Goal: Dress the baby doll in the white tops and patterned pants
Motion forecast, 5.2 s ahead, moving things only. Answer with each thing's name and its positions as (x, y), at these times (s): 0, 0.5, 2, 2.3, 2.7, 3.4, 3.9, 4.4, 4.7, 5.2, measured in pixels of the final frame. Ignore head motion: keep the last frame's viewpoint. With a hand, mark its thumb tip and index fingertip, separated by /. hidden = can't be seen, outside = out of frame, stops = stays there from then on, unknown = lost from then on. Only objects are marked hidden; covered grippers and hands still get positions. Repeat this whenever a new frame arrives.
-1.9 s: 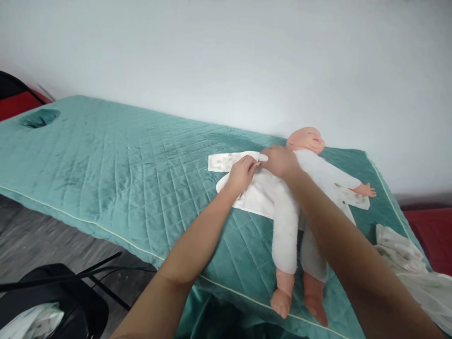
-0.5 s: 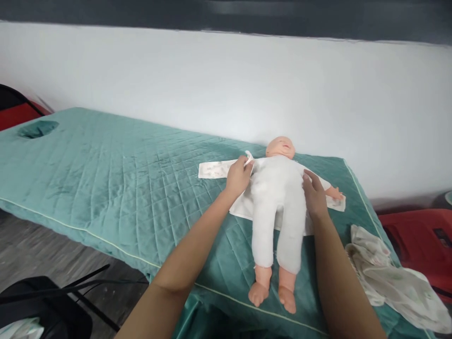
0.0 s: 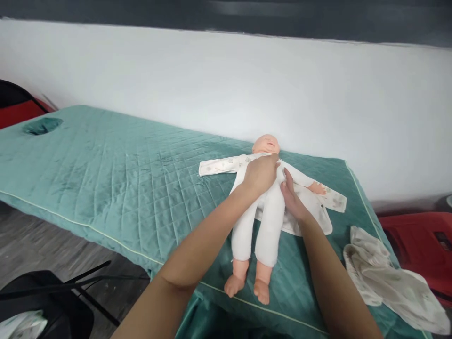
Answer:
baby doll: (266, 197) (262, 189) (263, 190) (259, 185) (257, 181) (254, 184) (262, 199) stops
white baby top: (247, 168) (257, 177) (257, 172) (255, 174) (291, 201) (294, 203) (265, 194) (260, 194) (260, 191) (260, 186)
left hand: (276, 164)/(274, 167) (272, 207)/(278, 203) (299, 175)/(304, 174) (309, 183)/(311, 181) (302, 174)/(309, 172) (301, 185)/(300, 182) (288, 158)/(285, 157) (282, 174)/(290, 164) (271, 155)/(277, 149) (230, 195)/(233, 189)
right hand: (282, 181)/(284, 168) (283, 181)/(285, 169) (326, 194)/(321, 199) (317, 194)/(316, 200) (316, 186)/(322, 190) (344, 173)/(331, 170) (292, 193)/(279, 177) (286, 196)/(276, 183) (285, 197)/(275, 185) (280, 187)/(281, 173)

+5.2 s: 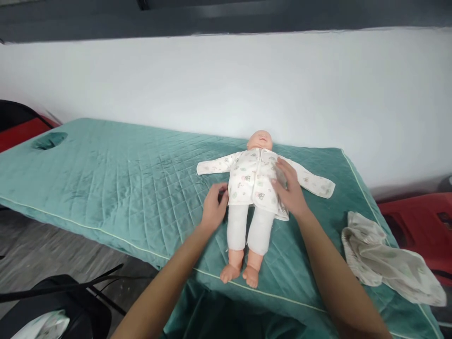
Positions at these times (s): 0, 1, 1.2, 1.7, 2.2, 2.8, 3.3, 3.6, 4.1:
baby doll: (254, 188) (254, 188) (254, 188) (254, 188) (261, 186) (263, 177) (260, 183) stops
white baby top: (254, 179) (259, 180) (260, 181) (260, 182) (263, 177) (265, 169) (267, 171) (267, 171) (274, 168)
left hand: (227, 191)/(230, 185) (230, 208)/(234, 200) (226, 211)/(230, 207) (229, 184)/(231, 181) (242, 163)/(248, 162) (212, 151)/(221, 151) (223, 185)/(219, 176) (257, 198)/(257, 182) (214, 176)/(221, 182)
right hand: (274, 179)/(274, 165) (287, 215)/(288, 205) (290, 216)/(292, 207) (300, 195)/(298, 190) (291, 172)/(285, 166) (310, 167)/(310, 165) (336, 241)/(348, 222) (327, 279)/(325, 257) (262, 198)/(264, 189)

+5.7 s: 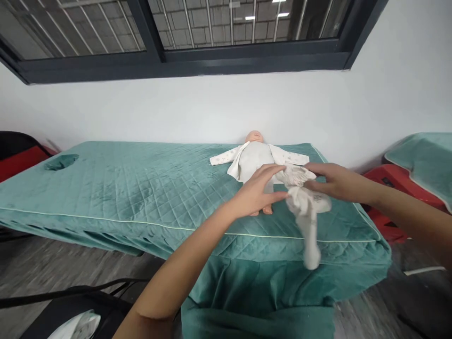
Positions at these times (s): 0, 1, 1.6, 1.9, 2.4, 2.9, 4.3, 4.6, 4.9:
patterned baby pants: (304, 196) (263, 175) (262, 178) (274, 190) (267, 190) (254, 195) (262, 218) (265, 208) (261, 192)
left hand: (287, 194)/(289, 169) (219, 124)/(223, 134) (250, 133)/(254, 137) (288, 178)/(283, 180) (274, 181)/(273, 176) (255, 166)/(257, 161) (272, 201)/(274, 201) (274, 188)/(276, 185) (269, 171)/(269, 170)
right hand: (302, 182)/(301, 183) (277, 139)/(279, 132) (270, 170)/(276, 173) (279, 127)/(281, 145) (271, 154)/(268, 158) (262, 187)/(261, 190) (280, 204)/(278, 202) (283, 194)/(284, 194) (277, 178)/(272, 176)

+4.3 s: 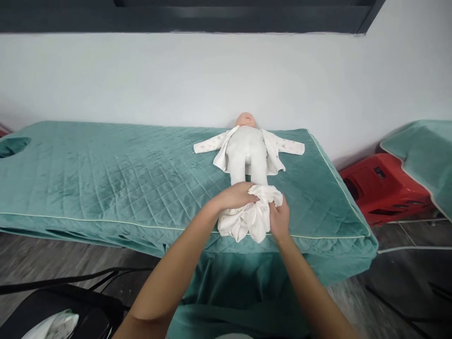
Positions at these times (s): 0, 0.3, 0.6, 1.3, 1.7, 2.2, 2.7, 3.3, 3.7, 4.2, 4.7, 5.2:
patterned baby pants: (249, 215) (253, 205) (250, 186) (250, 179) (243, 176) stops
left hand: (261, 199)/(264, 198) (264, 186)/(266, 180) (259, 164)/(260, 162) (253, 155)/(256, 150) (238, 154)/(239, 151) (237, 151)/(240, 151) (245, 164)/(247, 161) (241, 166)/(245, 158) (236, 156)/(236, 156) (235, 154)/(238, 157) (241, 161)/(244, 158) (235, 157)/(235, 157)
right hand: (270, 199)/(268, 197) (274, 189)/(274, 189) (268, 171)/(263, 168) (265, 155)/(261, 154) (256, 163)/(257, 155) (240, 160)/(240, 159) (248, 151)/(250, 154) (243, 156)/(241, 157) (238, 161)/(236, 160) (241, 160)/(238, 156) (241, 155)/(238, 154) (238, 168)/(235, 164)

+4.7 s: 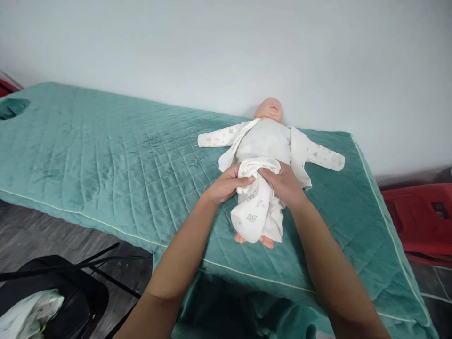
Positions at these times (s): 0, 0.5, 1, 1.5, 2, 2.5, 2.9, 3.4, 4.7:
baby doll: (263, 149) (263, 149) (263, 149) (266, 162) stops
patterned baby pants: (258, 201) (254, 203) (261, 215) (268, 238) (258, 237) (255, 232) (258, 235) (261, 232) (252, 225)
left hand: (257, 180)/(261, 172) (249, 172)/(249, 167) (259, 201)/(255, 196) (259, 246)/(253, 240) (234, 255)/(228, 251) (231, 243)/(229, 243) (237, 238)/(231, 240) (239, 220)/(237, 223) (227, 201)/(224, 197)
right hand: (257, 168)/(254, 164) (249, 187)/(247, 177) (257, 191)/(261, 187) (257, 203)/(259, 202) (255, 211)/(257, 205) (252, 210)/(257, 203) (252, 211)/(257, 204) (252, 214)/(256, 201) (254, 210)/(253, 198)

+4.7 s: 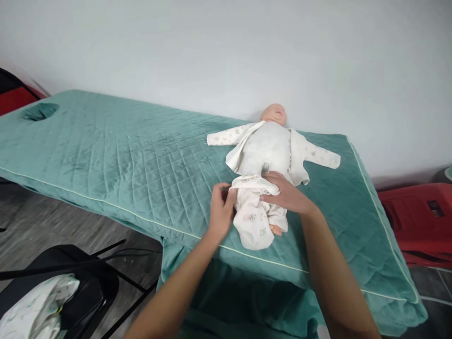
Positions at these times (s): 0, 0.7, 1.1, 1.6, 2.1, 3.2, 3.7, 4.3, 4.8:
white baby top: (298, 153) (298, 153) (298, 153) (298, 153) (298, 153) (236, 143) (231, 143) (229, 126) (229, 126)
patterned baby pants: (256, 211) (258, 213) (254, 204) (257, 194) (256, 192) (252, 193) stops
left hand: (234, 189)/(231, 187) (256, 206)/(256, 202) (239, 181)/(240, 184) (237, 175)/(239, 176) (238, 169)/(240, 169) (241, 132)/(235, 140) (221, 143)/(217, 142) (247, 147)/(245, 149) (252, 171)/(255, 178)
right hand: (257, 197)/(256, 189) (260, 199)/(257, 183) (262, 195)/(260, 184) (263, 177)/(267, 176) (261, 173)/(265, 172) (261, 177)/(260, 176) (264, 178)/(264, 178) (268, 171)/(267, 176) (265, 171)/(269, 178)

